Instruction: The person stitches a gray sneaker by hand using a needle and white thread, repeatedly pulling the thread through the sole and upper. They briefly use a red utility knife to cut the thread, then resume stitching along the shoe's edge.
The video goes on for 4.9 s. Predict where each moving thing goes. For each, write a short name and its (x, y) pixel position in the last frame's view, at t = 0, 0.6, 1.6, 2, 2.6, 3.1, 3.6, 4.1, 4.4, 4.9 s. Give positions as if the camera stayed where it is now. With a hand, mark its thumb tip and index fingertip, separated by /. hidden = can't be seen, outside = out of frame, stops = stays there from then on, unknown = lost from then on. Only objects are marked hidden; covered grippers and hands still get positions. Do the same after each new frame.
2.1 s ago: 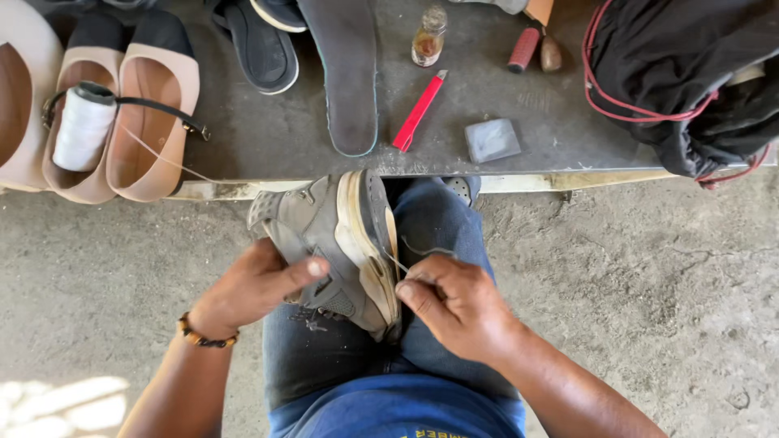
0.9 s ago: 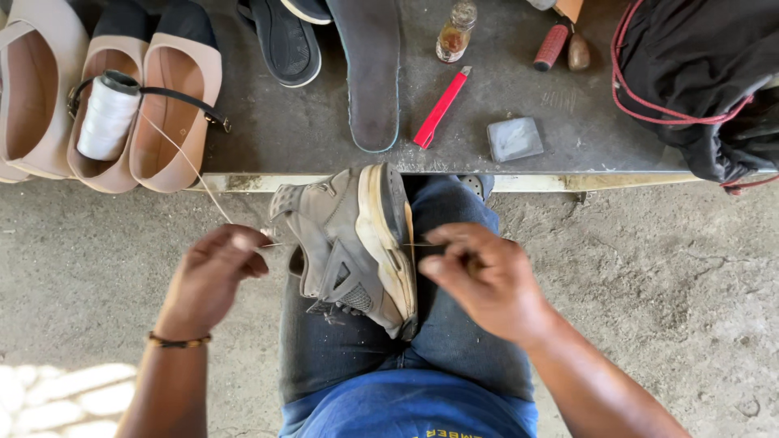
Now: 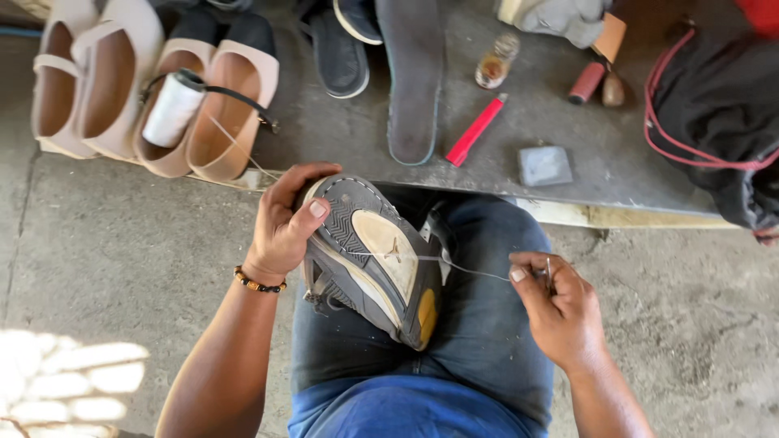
gray sneaker: (371, 262) (367, 259) (387, 277) (399, 252) (403, 275) stops
wooden-handled stitching awl: (549, 277) (521, 266) (480, 283) (474, 279) (464, 272) (463, 264) (466, 259) (474, 256) (462, 259) (487, 259)
white thread: (444, 262) (418, 256) (421, 260) (462, 286) (438, 258) (433, 249) (432, 249) (437, 252) (437, 248) (455, 251)
left hand: (325, 208)/(338, 178) (294, 184)/(329, 168) (369, 181)/(385, 171) (439, 164)/(417, 159) (440, 199)/(417, 174) (433, 205)/(411, 169) stops
right hand: (521, 280)/(515, 269) (497, 275)/(495, 265) (459, 295)/(462, 274) (498, 287)/(489, 288) (446, 272)/(445, 270) (442, 266)/(441, 261) (441, 258)/(444, 258) (457, 266)/(451, 249) (454, 267)/(454, 267) (469, 274)/(484, 263)

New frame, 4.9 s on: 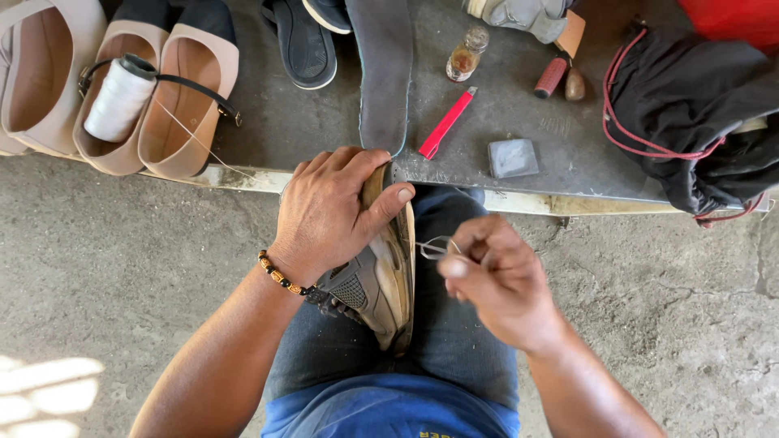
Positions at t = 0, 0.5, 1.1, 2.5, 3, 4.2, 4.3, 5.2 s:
gray sneaker: (377, 274) (383, 276) (360, 252) (360, 252) (360, 252) (378, 280) stops
wooden-handled stitching awl: (463, 253) (438, 250) (454, 225) (475, 184) (513, 84) (505, 99) stops
red utility knife: (447, 123) (447, 123) (447, 123) (447, 123) (447, 123) (465, 267) (435, 272) (453, 279)
white thread: (431, 247) (426, 248) (433, 233) (439, 212) (449, 209) (352, 233) stops
left hand: (408, 200)/(387, 169) (426, 208)/(399, 176) (422, 306)/(419, 269) (295, 239)/(306, 266) (261, 223)/(255, 232) (330, 185)/(347, 176) (330, 186)/(348, 182) (368, 190)/(381, 176)
right hand: (446, 269)/(460, 257) (424, 256)/(462, 274) (464, 246)/(452, 240) (473, 198)/(457, 193) (506, 113)/(522, 71) (455, 269)/(456, 233) (431, 275)/(419, 257) (408, 274)/(403, 259)

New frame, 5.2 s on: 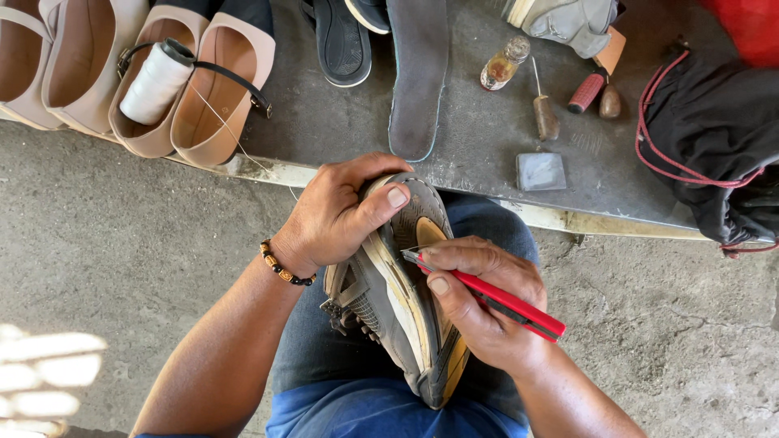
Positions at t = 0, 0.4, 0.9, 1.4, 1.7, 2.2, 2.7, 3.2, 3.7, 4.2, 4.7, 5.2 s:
gray sneaker: (399, 290) (402, 295) (400, 292) (401, 290) (400, 292) (402, 291) (402, 293) (403, 291) (401, 290) (385, 271) (396, 268) (391, 255)
wooden-handled stitching awl: (544, 112) (544, 112) (544, 112) (544, 112) (544, 112) (544, 112) (544, 112) (544, 112) (544, 112) (544, 112) (538, 77) (541, 122)
red utility knife: (487, 293) (490, 307) (491, 288) (486, 284) (493, 296) (501, 287) (499, 297) (510, 301) (526, 309) (495, 226) (471, 124) (471, 124)
left hand: (404, 195)/(414, 181) (409, 205)/(419, 187) (393, 182)/(413, 186) (399, 179)/(420, 173) (405, 185)/(425, 176) (409, 187)/(422, 186) (407, 194)/(423, 188) (410, 182)/(418, 187) (412, 180)/(419, 192) (442, 173)/(427, 182) (418, 156)/(419, 150) (388, 244)/(394, 233)
right hand: (438, 284)/(433, 267) (439, 295)/(430, 285) (458, 284)/(447, 261) (432, 278)/(427, 263) (440, 288)/(434, 280) (460, 280)/(449, 265) (448, 294)/(441, 283) (471, 293)/(457, 275) (476, 302)/(466, 291) (493, 206)/(487, 195) (516, 131)/(522, 110) (545, 166)/(531, 163)

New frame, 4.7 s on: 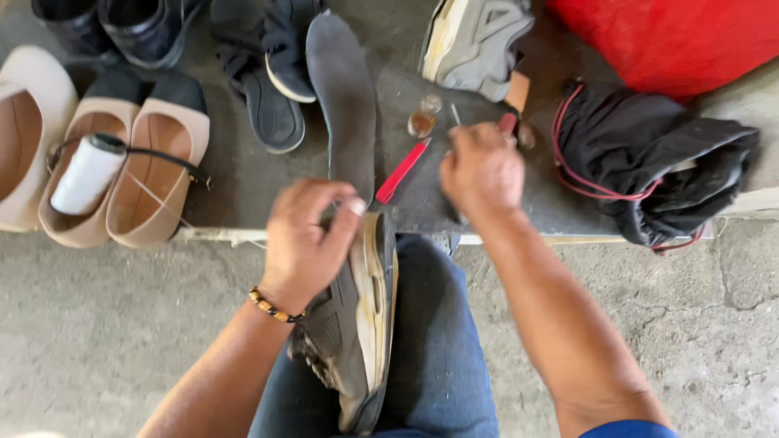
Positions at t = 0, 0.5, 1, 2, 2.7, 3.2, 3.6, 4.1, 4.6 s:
gray sneaker: (353, 316) (352, 299) (347, 301) (360, 304) stops
wooden-handled stitching awl: (458, 119) (454, 176) (447, 286) (416, 275) (429, 272) (423, 269) hidden hidden hidden
white thread: (158, 201) (158, 201) (158, 201) (158, 201) (292, 257) (276, 276) (218, 220) (200, 227) (224, 209)
left hand: (354, 208)/(355, 202) (342, 293)/(349, 280) (330, 298)/(347, 283) (350, 304)/(369, 274) (302, 273)/(303, 276) (231, 301)/(243, 298) (282, 276)/(283, 270) (322, 269)/(327, 265) (275, 274)/(277, 264)
right hand: (454, 164)/(456, 145) (473, 202)/(462, 200) (445, 310)/(430, 281) (431, 290)/(416, 283) (435, 286)/(442, 281) (437, 291)/(447, 293) (421, 290)/(444, 295) (422, 286)/(437, 291) (422, 289)/(436, 296)

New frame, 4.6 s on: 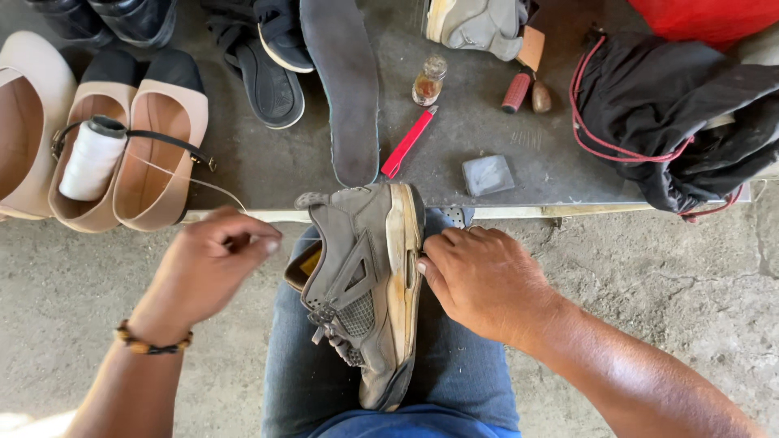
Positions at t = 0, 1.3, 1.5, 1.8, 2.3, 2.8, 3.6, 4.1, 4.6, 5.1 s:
gray sneaker: (368, 288) (366, 283) (357, 283) (356, 275) (349, 265) (349, 265) (349, 265) (349, 265) (352, 270) (352, 276)
wooden-handled stitching awl: hidden (463, 251) (419, 244) (475, 236) (409, 228) (427, 223) (488, 226) (431, 203) (400, 207) (399, 214)
white thread: (225, 195) (241, 214) (237, 210) (427, 243) (394, 230) (404, 230) (435, 205) (408, 216) (272, 253) (266, 258)
left hand: (276, 257)/(279, 247) (357, 247)/(345, 258) (349, 243)/(337, 254) (323, 235)/(310, 247) (268, 247)/(249, 267) (263, 253)/(245, 277) (185, 243)/(188, 274) (284, 252)/(297, 242) (253, 264)/(242, 283) (238, 271)/(241, 286)
right hand: (425, 268)/(441, 274) (422, 260)/(469, 269) (423, 256)/(418, 294) (457, 252)/(462, 280) (414, 247)/(408, 237) (435, 231)/(425, 227) (495, 249)/(483, 212) (405, 225)/(422, 204) (382, 240)/(409, 238) (384, 244)/(407, 238)

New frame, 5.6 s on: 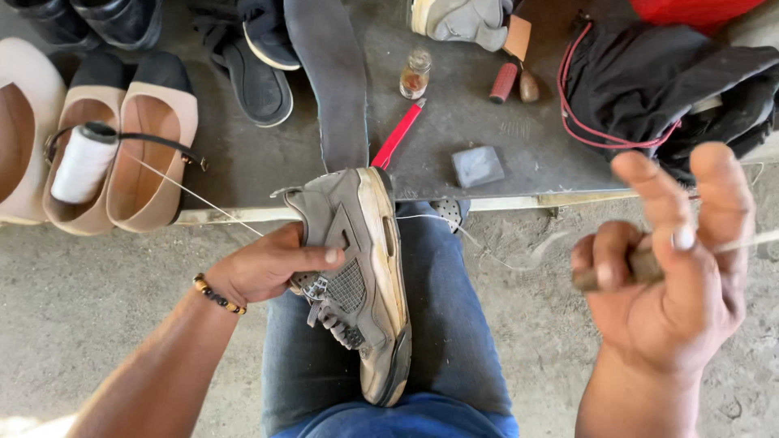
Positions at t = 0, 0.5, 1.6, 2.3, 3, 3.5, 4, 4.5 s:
gray sneaker: (355, 277) (368, 318) (373, 315) (379, 304) (388, 312) stops
wooden-handled stitching awl: (633, 269) (455, 308) (443, 289) (431, 275) (448, 266) (450, 253) (450, 257) (447, 264)
white thread: (469, 237) (243, 225) (248, 225) (258, 219) (246, 207) (230, 202) (220, 201) (253, 213)
left hand: (339, 265)/(361, 247) (330, 300)/(359, 291) (342, 306)/(365, 289) (363, 302)/(383, 288) (301, 285)/(296, 253) (330, 246)/(332, 238) (327, 255)/(344, 254) (379, 283)/(389, 282)
right hand: (676, 240)/(716, 160) (465, 338)/(446, 301) (469, 313)/(442, 289) (446, 290)/(437, 286) (439, 281)/(448, 274) (461, 271)/(469, 270) (452, 273)/(469, 272) (448, 278)/(450, 267)

